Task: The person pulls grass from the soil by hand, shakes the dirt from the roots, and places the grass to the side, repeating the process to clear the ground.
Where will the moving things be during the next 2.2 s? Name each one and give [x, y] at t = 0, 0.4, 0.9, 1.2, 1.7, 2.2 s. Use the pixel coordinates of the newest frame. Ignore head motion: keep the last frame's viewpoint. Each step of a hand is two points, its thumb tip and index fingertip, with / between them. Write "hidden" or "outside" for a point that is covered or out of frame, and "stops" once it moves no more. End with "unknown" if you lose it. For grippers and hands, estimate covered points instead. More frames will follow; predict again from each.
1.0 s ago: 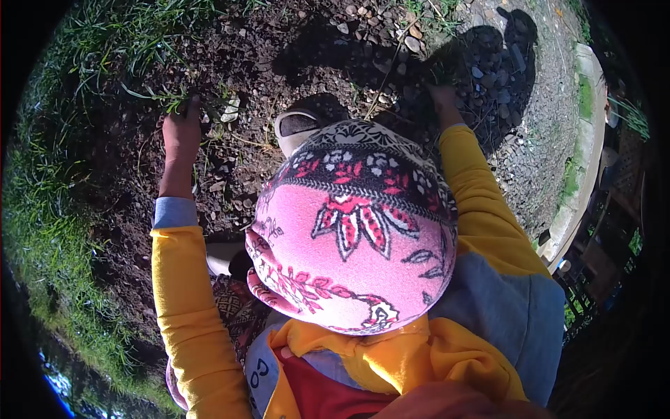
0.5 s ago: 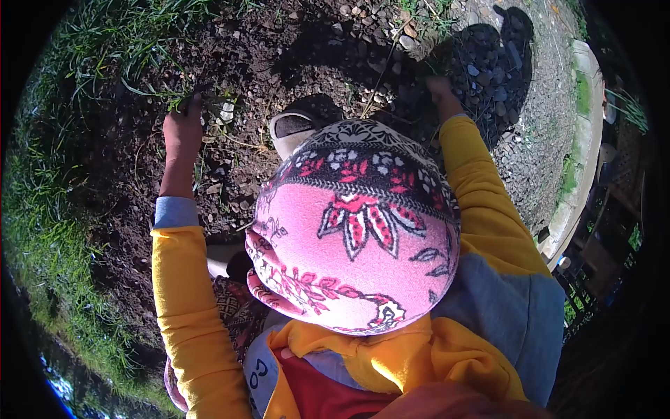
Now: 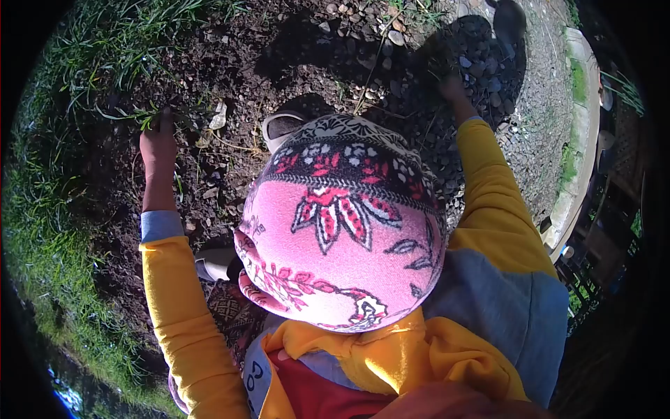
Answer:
grass clump with soil-covered roots: [439, 65] [436, 78] [436, 79] [508, 47] [396, 10] outside
small green grass sprig: [142, 116] [145, 119] [134, 123] [135, 118] [140, 113] [144, 101]
left hand: [166, 111]/[169, 117] [169, 113]/[169, 119] [159, 117]/[160, 122] [160, 112]/[161, 118] [159, 107]/[161, 113] [160, 99]/[161, 103]
right hand: [434, 80]/[436, 71] [428, 95]/[432, 93] [429, 96]/[429, 92] [472, 45]/[460, 39] [383, 40]/[379, 31] outside

